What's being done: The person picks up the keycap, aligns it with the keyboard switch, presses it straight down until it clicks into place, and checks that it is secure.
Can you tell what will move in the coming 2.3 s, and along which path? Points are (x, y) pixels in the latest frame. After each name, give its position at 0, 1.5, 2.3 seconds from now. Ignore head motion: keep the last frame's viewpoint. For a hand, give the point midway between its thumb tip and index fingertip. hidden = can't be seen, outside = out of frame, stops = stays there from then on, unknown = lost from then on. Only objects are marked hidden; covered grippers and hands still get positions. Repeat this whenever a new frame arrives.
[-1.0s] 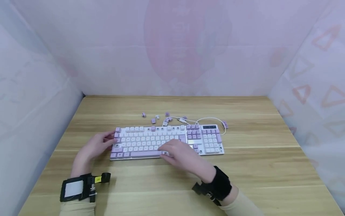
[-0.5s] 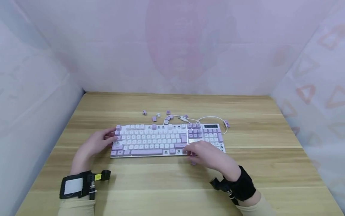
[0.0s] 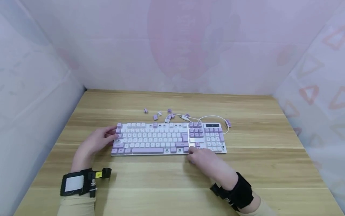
wide purple keycap: hidden (193, 142) (182, 142)
right hand: (185, 161) (187, 142) (176, 144)

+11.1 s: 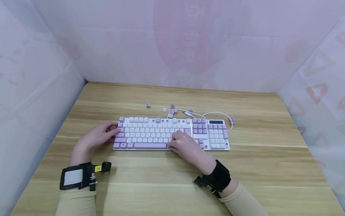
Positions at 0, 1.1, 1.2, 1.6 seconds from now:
right hand: (163, 147) (163, 147) (164, 147) (167, 140)

